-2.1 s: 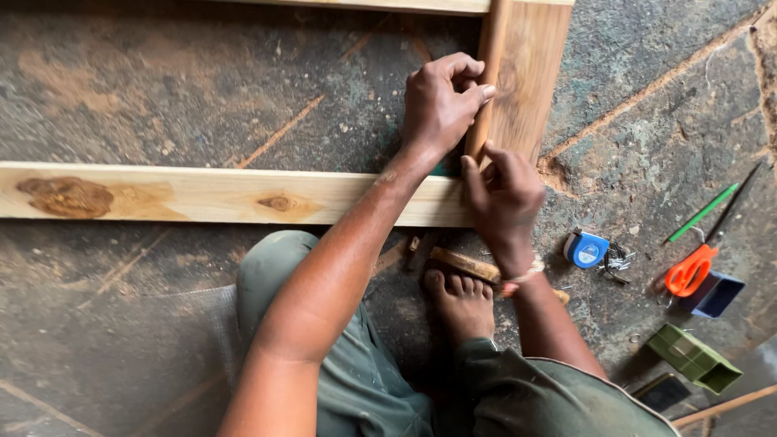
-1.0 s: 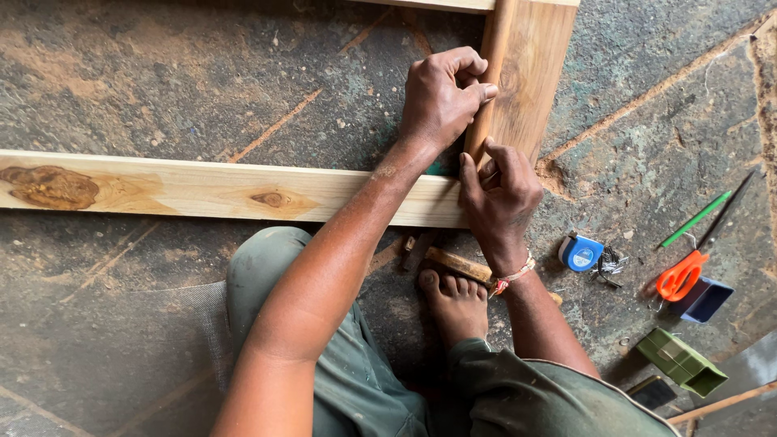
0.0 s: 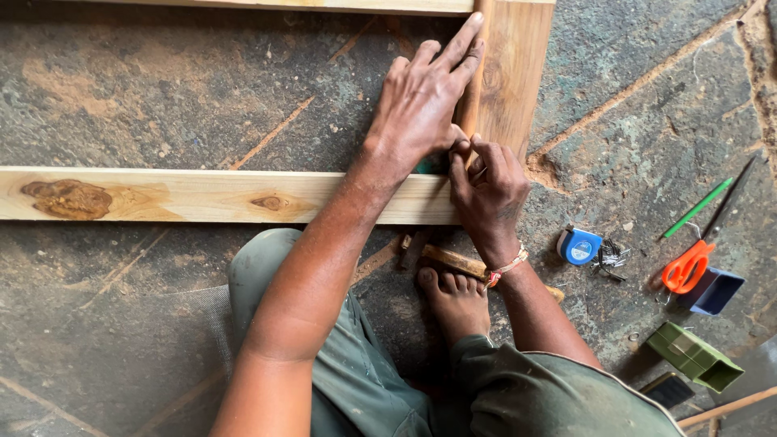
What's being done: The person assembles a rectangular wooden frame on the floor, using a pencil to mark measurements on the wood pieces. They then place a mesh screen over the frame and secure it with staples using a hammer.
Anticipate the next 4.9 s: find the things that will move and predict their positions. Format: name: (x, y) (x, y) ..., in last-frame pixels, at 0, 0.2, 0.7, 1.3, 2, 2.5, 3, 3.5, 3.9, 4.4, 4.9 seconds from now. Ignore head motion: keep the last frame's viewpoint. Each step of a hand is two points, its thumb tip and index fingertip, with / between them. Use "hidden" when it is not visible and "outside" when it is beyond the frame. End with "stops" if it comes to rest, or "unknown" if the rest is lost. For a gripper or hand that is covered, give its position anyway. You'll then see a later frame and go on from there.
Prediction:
green pencil: (697, 209) (697, 209) (726, 185) (655, 169) (515, 190) (517, 228) (569, 66) outside (562, 17) (516, 207) (563, 90)
left hand: (458, 147)/(478, 34) (454, 146)/(475, 35) (451, 142)/(474, 29) (454, 137)/(478, 21) (456, 135)/(478, 24) (451, 130)/(478, 22) (457, 131)/(483, 17) (458, 125)/(468, 40) (454, 122)/(469, 49) (456, 129)/(481, 12) (459, 126)/(484, 10)
right hand: (458, 156)/(474, 145) (458, 154)/(473, 141) (693, 196)/(703, 196) (615, 174)/(627, 159) (490, 186)/(487, 164) (489, 214)/(488, 197) (537, 58)/(540, 42) outside (528, 17)/(525, 11) (489, 200)/(490, 184) (537, 92)/(536, 68)

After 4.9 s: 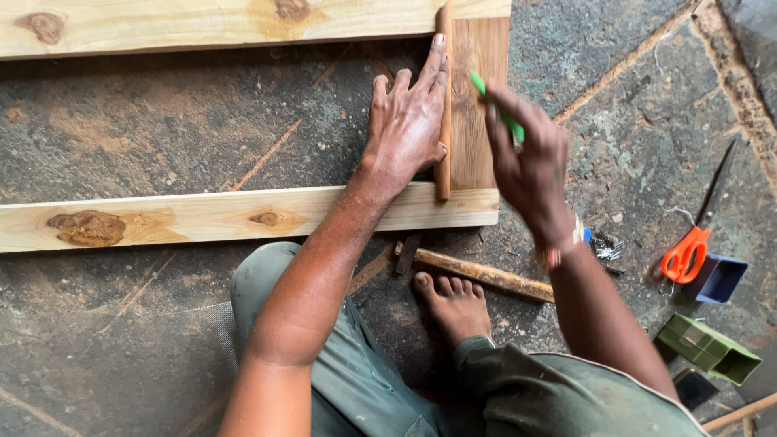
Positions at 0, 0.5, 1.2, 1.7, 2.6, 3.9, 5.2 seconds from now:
short wooden beading strip: (446, 100) (446, 95) (373, 52) (211, 61) (200, 135) (213, 109) (253, 110)
green pencil: (497, 106) (482, 38) (441, 161) (396, 157) (673, 105) (520, 135) (515, 149)
rectangular wooden frame: (240, 121) (240, 121) (203, 140) (223, 140) (484, 132) (468, 175) (326, 132)
left hand: (436, 152)/(440, 53) (437, 147)/(433, 63) (379, 65)/(366, 54) (231, 67)/(209, 61) (209, 132)/(187, 128) (228, 129)/(220, 130) (245, 99)/(243, 97)
right hand: (490, 113)/(485, 93) (480, 40)/(470, 36) (418, 207)/(421, 182) (419, 197)/(409, 173) (601, 181)/(645, 129) (479, 179)/(506, 142) (481, 186)/(502, 151)

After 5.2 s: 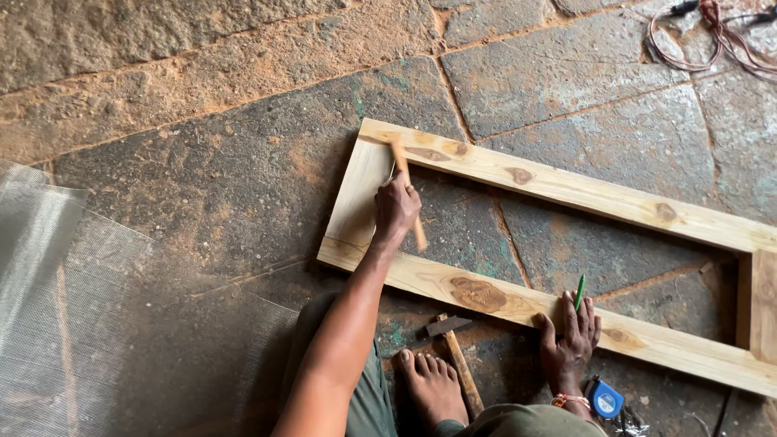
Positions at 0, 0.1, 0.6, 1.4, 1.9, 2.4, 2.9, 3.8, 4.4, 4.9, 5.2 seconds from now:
short wooden beading strip: (408, 194) (405, 190) (380, 193) (377, 176) (371, 196) (370, 205) stops
green pencil: (579, 294) (577, 294) (573, 297) (394, 135) (376, 147) (376, 153) (376, 155) (373, 146) (371, 140) (384, 149) (393, 157)
left hand: (410, 186)/(407, 185) (405, 183)/(401, 178) (385, 199)/(376, 182) (367, 209)/(365, 197) (368, 225)/(364, 214) (362, 234)/(369, 199) (342, 226)/(368, 192) (342, 204)/(364, 188) (358, 203)/(361, 195) stops
right hand: (544, 315)/(568, 292) (542, 316)/(566, 293) (538, 318)/(563, 295) (405, 162)/(393, 145) (397, 165)/(383, 161) (393, 172)/(383, 167) (388, 174)/(381, 170) (384, 137)/(378, 136) (366, 143)/(378, 146) (368, 148)/(380, 152) (371, 149)/(385, 150)

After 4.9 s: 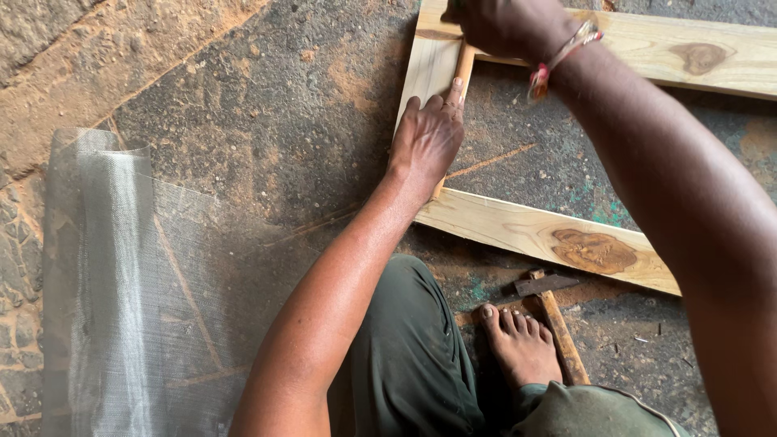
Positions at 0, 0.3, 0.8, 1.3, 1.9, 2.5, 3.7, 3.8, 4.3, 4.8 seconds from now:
short wooden beading strip: (455, 113) (454, 116) (456, 121) (453, 104) (454, 108) (455, 110) (447, 88) (439, 82) (437, 84) (442, 70)
green pencil: (467, 31) (481, 50) (504, 84) (458, 142) (423, 186) (444, 222) (439, 28) (437, 21) (436, 3) (424, 79)
left hand: (437, 120)/(451, 94) (438, 121)/(450, 94) (431, 115)/(469, 90) (433, 126)/(451, 81) (435, 158)/(448, 104) (435, 137)/(453, 99) (448, 132)/(446, 131) (462, 119)/(444, 118) (492, 113)/(461, 97) (496, 109)/(471, 108)
right hand: (448, 20)/(470, 17) (450, 23)/(476, 14) (483, 89)/(489, 102) (403, 223)/(403, 206) (403, 236)/(408, 224) (454, 226)/(449, 221) (457, 65)/(455, 47) (455, 60)/(454, 41) (457, 44)/(438, 24) (419, 87)/(418, 88)

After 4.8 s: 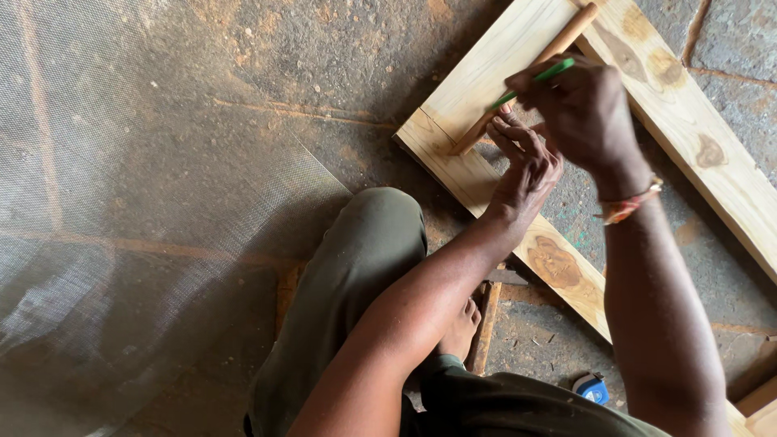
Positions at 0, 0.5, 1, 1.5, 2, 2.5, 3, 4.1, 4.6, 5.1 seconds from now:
short wooden beading strip: (523, 80) (529, 80) (524, 85) (529, 91) (676, 291) (542, 377) (520, 355) stops
green pencil: (534, 81) (519, 81) (583, 21) (666, 65) outside outside outside outside outside outside
left hand: (537, 151)/(520, 134) (537, 165)/(526, 138) (531, 145)/(523, 136) (545, 142)/(526, 142) (608, 277)/(610, 272) (530, 367)/(545, 374) (575, 381)/(595, 377) (628, 361)/(644, 356) (656, 389)/(674, 391) outside
right hand: (523, 85)/(519, 84) (501, 90)/(506, 94) (576, 32)/(566, 38) (627, 62)/(625, 70) outside outside outside outside outside outside

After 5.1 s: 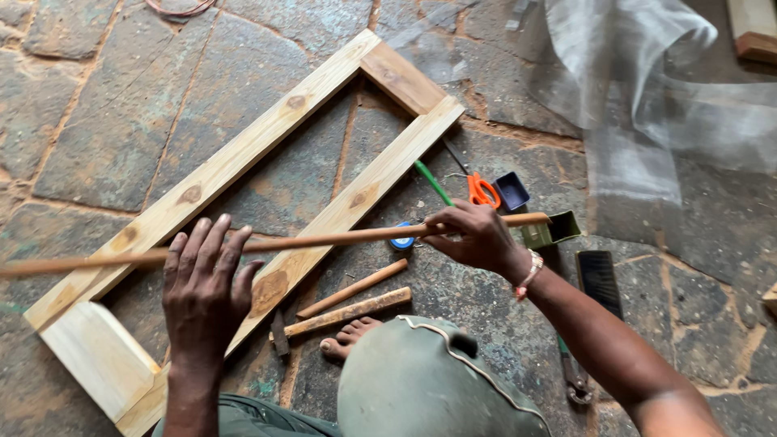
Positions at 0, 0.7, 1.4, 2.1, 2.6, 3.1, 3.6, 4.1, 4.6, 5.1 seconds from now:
green pencil: (435, 185) (350, 153) (315, 179) (252, 215) (261, 212) (252, 230) (257, 223) (283, 202) stops
rectangular wooden frame: (243, 228) (243, 228) (213, 231) (133, 268) (109, 271) stops
long wooden beading strip: (243, 248) (214, 276) (144, 290) (47, 339) (42, 332) (50, 312) (62, 306) (69, 318) (67, 325) (74, 324)
left hand: (255, 260)/(244, 228) (271, 273)/(256, 255) (219, 321)/(202, 285) (201, 314)/(184, 298) (212, 305)/(212, 304) (218, 295)/(217, 294) (224, 293)/(223, 292) (223, 297)/(224, 293) (227, 297)/(228, 294) (230, 298)/(230, 297)
right hand: (424, 241)/(431, 225) (357, 187)/(355, 173) (340, 219)/(317, 191) (275, 243)/(265, 232) (275, 224)/(268, 219) (273, 236)/(262, 235) (282, 231)/(264, 226) (298, 208)/(290, 209) (306, 209)/(293, 213) (309, 209)/(296, 212)

